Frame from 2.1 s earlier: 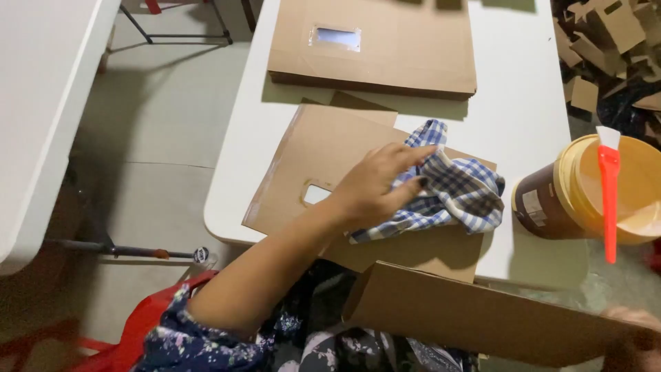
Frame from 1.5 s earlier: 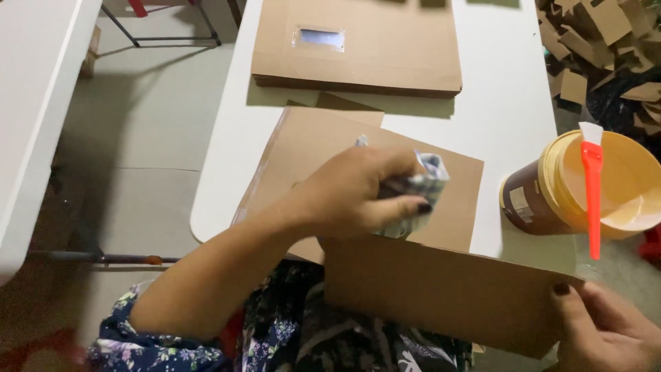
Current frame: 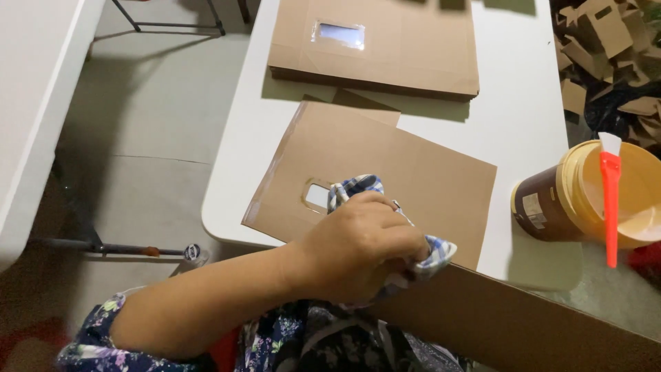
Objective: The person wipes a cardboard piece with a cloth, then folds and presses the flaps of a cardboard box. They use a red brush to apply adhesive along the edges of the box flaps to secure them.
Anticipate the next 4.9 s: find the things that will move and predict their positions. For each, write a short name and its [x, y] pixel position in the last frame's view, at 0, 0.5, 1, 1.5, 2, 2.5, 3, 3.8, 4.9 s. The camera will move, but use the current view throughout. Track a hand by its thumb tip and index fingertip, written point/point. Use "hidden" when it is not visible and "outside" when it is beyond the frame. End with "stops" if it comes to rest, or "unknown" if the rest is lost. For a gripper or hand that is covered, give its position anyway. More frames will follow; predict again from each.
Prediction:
blue and white checked cloth: [393, 227] [378, 225] [374, 195] [366, 218] [471, 124] [479, 125] stops
folded cardboard box with window: hidden hidden [490, 303] [384, 314] [373, 255] [405, 213] [405, 208] stops
left hand: [395, 254]/[411, 259] [384, 199]/[393, 190] [396, 261]/[413, 218] [275, 261]/[284, 259] [268, 226]/[272, 214] [320, 242]/[341, 239] [382, 285]/[373, 222] [391, 304]/[380, 226] [338, 300]/[334, 253]

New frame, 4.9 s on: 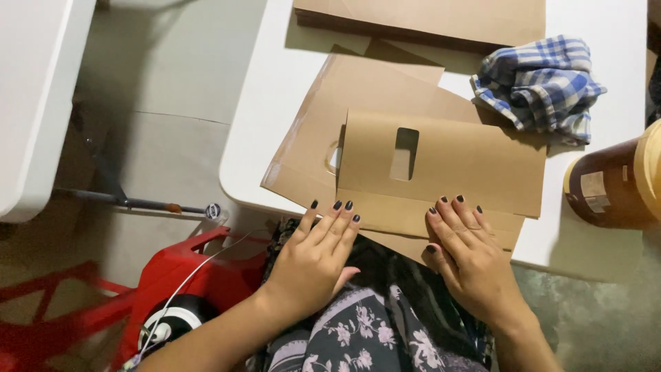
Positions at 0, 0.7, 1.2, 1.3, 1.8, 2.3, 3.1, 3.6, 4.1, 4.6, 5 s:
folded cardboard box with window: [439, 178] [442, 175] [432, 179] [429, 179] [431, 181] [435, 167] [429, 183] [429, 181] [430, 180] [430, 152] [431, 153]
left hand: [358, 271]/[357, 222] [425, 164]/[407, 118] [396, 156]/[399, 122] [377, 145]/[394, 125] [396, 138]/[397, 123] [378, 207]/[363, 150] [377, 220]/[384, 175] [379, 226]/[384, 172] [389, 211]/[391, 159] [426, 289]/[432, 192] [389, 288]/[383, 186]
right hand: [432, 250]/[429, 215] [434, 227]/[436, 184] [467, 163]/[480, 128] [471, 157]/[481, 125] [489, 114]/[495, 101] [475, 191]/[510, 137] [383, 140]/[372, 115] [424, 153]/[424, 117] [453, 241]/[458, 199] [431, 259]/[429, 225] [466, 268]/[452, 241]

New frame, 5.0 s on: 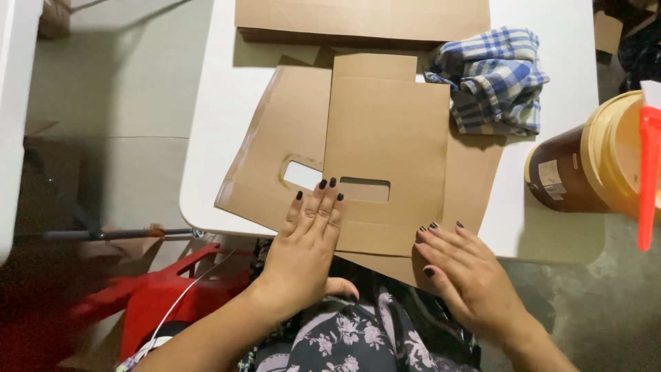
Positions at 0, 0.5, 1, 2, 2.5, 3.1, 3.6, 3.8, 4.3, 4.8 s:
folded cardboard box with window: [386, 158] [382, 158] [380, 160] [383, 162] [383, 159] [472, 194] [389, 294] [408, 301] [432, 319] [399, 148]
left hand: [361, 298]/[342, 198] [417, 302]/[424, 220] [408, 255]/[426, 220] [349, 238]/[340, 196] [337, 177]/[311, 140] [338, 246]/[333, 253] [293, 331]/[263, 332] [324, 329]/[305, 321] outside [278, 256]/[294, 258]
right hand: [430, 271]/[416, 245] [434, 243]/[432, 207] [426, 140]/[431, 110] [429, 196]/[427, 177] [430, 197]/[429, 175] [397, 257]/[388, 232] [465, 268]/[459, 280] [392, 313]/[408, 320] [507, 347]/[511, 299] [508, 242]/[533, 186]

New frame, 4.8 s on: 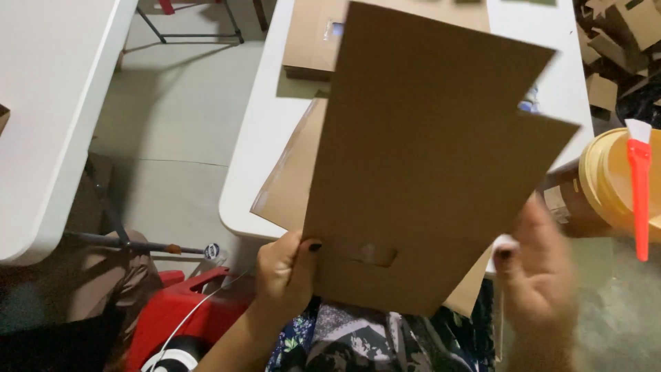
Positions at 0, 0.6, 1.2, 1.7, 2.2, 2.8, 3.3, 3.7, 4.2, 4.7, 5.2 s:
folded cardboard box with window: [418, 160] [381, 179] [385, 191] [400, 161] [407, 159] [404, 158] [460, 187] [408, 287] [420, 290] [434, 284] [435, 276]
left hand: [312, 245]/[323, 253] [399, 284]/[407, 302] [396, 304]/[398, 336] [396, 277]/[399, 298] [354, 232]/[352, 221] [381, 229]/[338, 176] [400, 263]/[406, 252] [337, 261]/[339, 240] [356, 241]/[350, 244] [362, 238]/[360, 207] [360, 231]/[356, 240]
right hand: [514, 248]/[533, 203] [418, 254]/[409, 256] [497, 152]/[486, 172] [472, 185]/[464, 213] [455, 213]/[436, 209] [470, 247]/[456, 249] [481, 255]/[488, 251] [494, 260]/[496, 247] [493, 266]/[495, 261] [507, 269]/[507, 265] [506, 267]/[511, 264]

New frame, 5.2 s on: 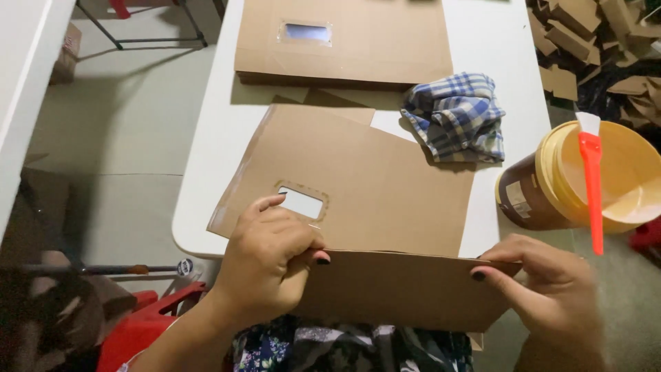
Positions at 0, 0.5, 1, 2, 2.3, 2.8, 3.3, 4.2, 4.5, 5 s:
blue and white checked cloth: [454, 117] [454, 117] [454, 117] [454, 117] [454, 117] [454, 117] [454, 117] [397, 172] [327, 235] [345, 238]
folded cardboard box with window: [403, 289] [413, 296] [414, 314] [418, 335] [414, 344] [406, 324] [398, 317] [398, 310] [392, 327] [389, 328]
left hand: [322, 249]/[319, 258] [347, 261]/[349, 242] [341, 277]/[360, 271] [362, 281]/[347, 282] [360, 288]/[323, 295] [352, 279]/[365, 267] [368, 300]/[375, 290] [343, 275]/[349, 274] [336, 283]/[348, 280] [361, 284]/[350, 295]
right hand: [475, 273]/[480, 269] [472, 273]/[472, 276] [485, 280]/[469, 272] [491, 306]/[476, 312] [487, 322]/[480, 328] [483, 303]/[473, 307] [438, 307]/[439, 304] [426, 202]/[407, 195] [364, 271]/[357, 274] [369, 278]/[366, 273]

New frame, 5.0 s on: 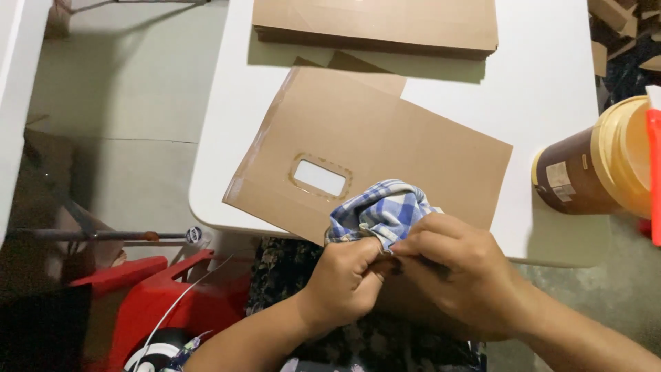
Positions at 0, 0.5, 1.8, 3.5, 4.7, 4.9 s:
blue and white checked cloth: [380, 214] [511, 110] [489, 123] [489, 123] [489, 123] [496, 98]
folded cardboard box with window: [418, 308] [436, 293] [424, 295] [529, 276] [414, 199] [412, 198]
left hand: [388, 261]/[376, 273] [382, 255]/[384, 254] [385, 261]/[386, 273] outside/[508, 337] [426, 221]/[424, 166] [423, 220]/[419, 166]
right hand: [401, 256]/[397, 252] [553, 119]/[566, 104] [454, 272]/[458, 284] [534, 321]/[470, 293] [459, 161]/[460, 148] [471, 126]/[475, 117]

